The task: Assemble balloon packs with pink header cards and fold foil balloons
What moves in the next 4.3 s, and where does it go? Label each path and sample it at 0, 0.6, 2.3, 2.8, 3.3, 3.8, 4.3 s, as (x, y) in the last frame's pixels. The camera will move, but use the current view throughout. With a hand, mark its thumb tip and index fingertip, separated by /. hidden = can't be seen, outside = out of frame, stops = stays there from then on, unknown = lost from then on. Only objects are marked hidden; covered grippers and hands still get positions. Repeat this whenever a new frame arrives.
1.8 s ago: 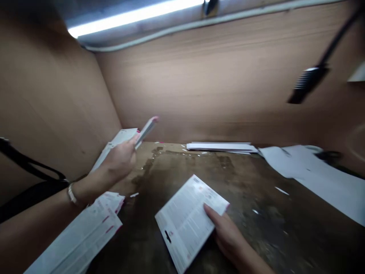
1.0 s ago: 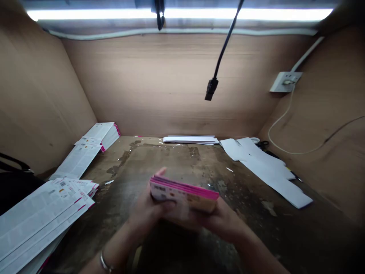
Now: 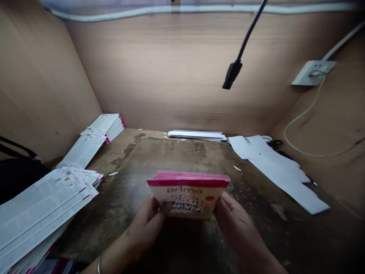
stack of pink and white balloon packs: (188, 196) (199, 205) (185, 196) (186, 195) (187, 193) (189, 213) (189, 213)
white paper strip: hidden hidden hidden hidden (217, 135) (208, 195) (206, 200)
left hand: (170, 204)/(172, 193) (174, 212)/(174, 197) (183, 136)/(183, 134) (183, 135)/(182, 133) (196, 145)/(196, 146) (194, 197)/(188, 181) (174, 189)/(169, 193)
right hand: (220, 200)/(209, 183) (202, 217)/(196, 205) (182, 199)/(176, 195) unknown

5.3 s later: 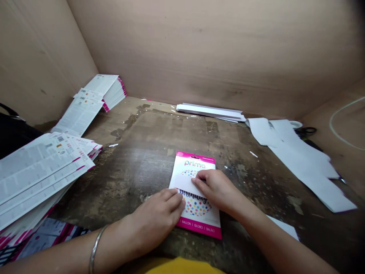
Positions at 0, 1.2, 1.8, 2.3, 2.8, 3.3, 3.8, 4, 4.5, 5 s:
stack of pink and white balloon packs: (195, 195) (194, 192) (211, 208) (204, 206) (206, 198) (209, 203) (214, 191) (210, 195) (202, 196) (199, 192)
white paper strip: (191, 183) (242, 203) (235, 216) (228, 202) (242, 187) (212, 200) (211, 189) (203, 187) (199, 188) (196, 186)
left hand: (179, 214)/(185, 204) (182, 174)/(176, 170) (206, 190)/(195, 174) (200, 186)/(188, 169) (205, 186)/(189, 168) (202, 189)/(184, 166) (181, 173)/(184, 172) (187, 180)/(193, 185) (180, 183)/(184, 182) (182, 187)/(184, 190)
right hand: (195, 179)/(201, 189) (198, 205)/(189, 192) (233, 174)/(226, 165) (244, 200)/(239, 196) (201, 221)/(206, 191) (233, 198)/(218, 185) (233, 192)/(218, 180) (230, 192)/(215, 181) (212, 190)/(204, 185) (210, 214)/(207, 190)

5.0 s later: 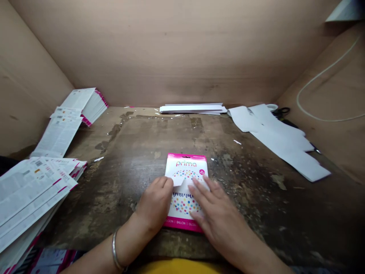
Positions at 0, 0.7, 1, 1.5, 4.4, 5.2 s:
small barcode sticker: hidden hidden hidden hidden (250, 198) (184, 185)
left hand: (170, 188)/(172, 191) (170, 187)/(171, 187) (171, 187)/(172, 193) (174, 190)/(176, 191) (174, 203)/(178, 192) (171, 205)/(177, 193)
right hand: (198, 209)/(193, 186) (192, 221)/(182, 191) (192, 225)/(186, 194) (185, 225)/(182, 190) (239, 194)/(238, 197) (188, 183)/(189, 187)

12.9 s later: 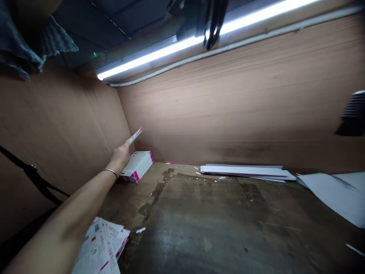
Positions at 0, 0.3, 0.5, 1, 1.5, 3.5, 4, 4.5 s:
stack of pink and white balloon packs: (134, 137) (229, 187) outside outside outside hidden hidden outside
left hand: (129, 151)/(131, 140) (192, 196)/(207, 186) outside outside/(239, 257) outside (225, 173)/(222, 169) (222, 171)/(219, 168) (247, 175)/(244, 175)

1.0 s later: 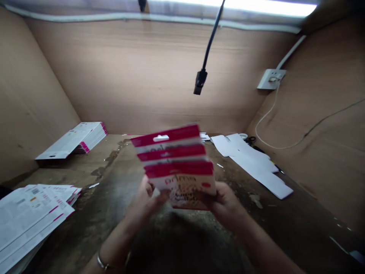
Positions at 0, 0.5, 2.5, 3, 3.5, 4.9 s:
stack of pink and white balloon packs: (178, 169) (184, 205) hidden hidden (175, 194) (175, 212)
white paper strip: hidden hidden hidden hidden (192, 127) (199, 199)
left hand: (167, 190)/(159, 169) (169, 209)/(167, 198) (171, 139)/(170, 136) (169, 137)/(168, 135) (180, 134)/(179, 136) (168, 188)/(164, 192)
right hand: (195, 195)/(187, 191) (185, 211)/(179, 203) unknown

